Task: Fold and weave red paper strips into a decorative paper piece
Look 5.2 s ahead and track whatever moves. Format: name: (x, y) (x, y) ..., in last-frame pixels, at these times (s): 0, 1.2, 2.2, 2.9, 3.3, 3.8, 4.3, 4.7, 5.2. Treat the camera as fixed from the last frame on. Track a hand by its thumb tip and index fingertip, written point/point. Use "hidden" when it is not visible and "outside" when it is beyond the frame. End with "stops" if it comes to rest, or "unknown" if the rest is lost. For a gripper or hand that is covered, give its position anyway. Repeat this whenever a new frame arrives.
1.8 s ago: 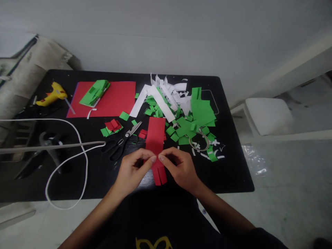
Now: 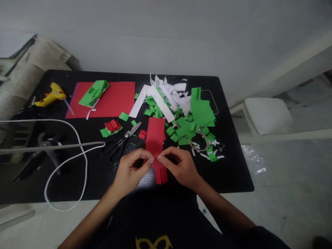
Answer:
folded red paper piece with slits: (160, 169) (154, 156) (155, 159) (154, 152) (157, 146) (156, 152) (155, 153) (156, 155) (156, 156)
left hand: (152, 158)/(152, 162) (154, 157)/(154, 159) (153, 156)/(154, 155) (149, 157)/(154, 155) (150, 159)/(148, 148) (152, 159)/(152, 153) (147, 161)/(154, 162) (151, 161)/(152, 158) (152, 162)/(152, 159)
right hand: (159, 158)/(158, 159) (162, 153)/(162, 147) (156, 160)/(161, 145) (160, 158)/(160, 152) (158, 158)/(162, 149) (158, 158)/(160, 154) (158, 161)/(160, 155) stops

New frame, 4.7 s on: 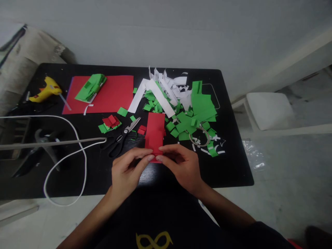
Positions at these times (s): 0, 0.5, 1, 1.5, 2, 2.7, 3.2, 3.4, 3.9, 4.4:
folded red paper piece with slits: (156, 151) (156, 152) (156, 151) (156, 149) (155, 146) (156, 161) (156, 160) (157, 161) (157, 163) (157, 164)
right hand: (156, 158)/(159, 151) (157, 156)/(159, 152) (157, 156)/(160, 150) (157, 155)/(159, 148) (160, 151)/(158, 150) (157, 152)/(157, 151) stops

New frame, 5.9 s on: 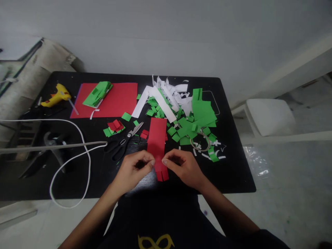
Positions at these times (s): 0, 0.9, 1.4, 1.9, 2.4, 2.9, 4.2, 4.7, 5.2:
folded red paper piece with slits: (161, 169) (160, 171) (160, 170) (154, 161) (160, 167) (160, 162) (166, 149) (169, 147) (166, 150)
black-handled scissors: (127, 140) (127, 140) (127, 140) (127, 140) (127, 140) (127, 140) (135, 151) (138, 172) (144, 172)
left hand: (154, 161)/(154, 165) (153, 163)/(155, 166) (152, 159)/(155, 158) (157, 166)/(151, 153) (154, 168)/(156, 166) (147, 160)/(149, 156) (132, 169)/(127, 161) (139, 181)/(127, 184) (144, 180)/(135, 182)
right hand: (162, 161)/(162, 163) (159, 163)/(160, 166) (161, 167)/(159, 162) (159, 163)/(158, 155) (160, 167)/(163, 159) (160, 165)/(164, 156) (170, 155)/(174, 149) (172, 152)/(176, 145) (169, 154)/(174, 148)

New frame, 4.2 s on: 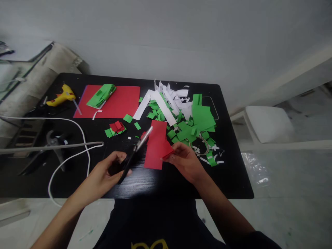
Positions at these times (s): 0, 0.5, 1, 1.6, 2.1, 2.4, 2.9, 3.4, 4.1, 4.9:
black-handled scissors: (134, 152) (137, 173) (143, 173) (144, 171) stops
left hand: (131, 170)/(126, 162) (137, 183)/(126, 185) (142, 181)/(133, 183) (144, 179)/(135, 183) (144, 181)/(138, 184) (146, 180)/(138, 185) (145, 180)/(136, 186) (143, 181)/(136, 186) (142, 180)/(134, 185) (142, 179)/(133, 186)

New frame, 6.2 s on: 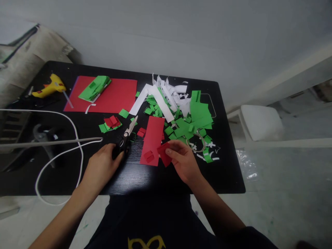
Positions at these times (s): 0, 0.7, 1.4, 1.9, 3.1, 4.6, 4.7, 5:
folded red paper piece with slits: (165, 154) (163, 152) (162, 154) (157, 155) (155, 150) (156, 149) (155, 149) (156, 151)
black-handled scissors: (126, 138) (133, 142) (129, 139) stops
left hand: (124, 150)/(118, 150) (134, 156)/(128, 161) (125, 149)/(120, 147) (148, 156)/(149, 154) (151, 153)/(150, 154) (154, 153)/(149, 156) (154, 153)/(149, 155) (152, 152)/(151, 151)
right hand: (165, 150)/(168, 143) (164, 151)/(168, 144) (160, 152)/(165, 145) (154, 157)/(161, 150) (156, 156)/(159, 155) (157, 154)/(166, 151) (158, 153)/(165, 150) (157, 160)/(158, 152)

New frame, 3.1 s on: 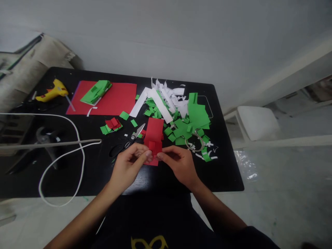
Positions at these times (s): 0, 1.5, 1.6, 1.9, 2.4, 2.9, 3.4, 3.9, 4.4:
right hand: (156, 155)/(159, 154) (157, 153)/(165, 151) (157, 152)/(165, 150) (157, 159)/(158, 152) (157, 158)/(158, 154) (158, 158)/(157, 156) (157, 158)/(157, 154) (158, 156)/(157, 156) (160, 155)/(159, 154)

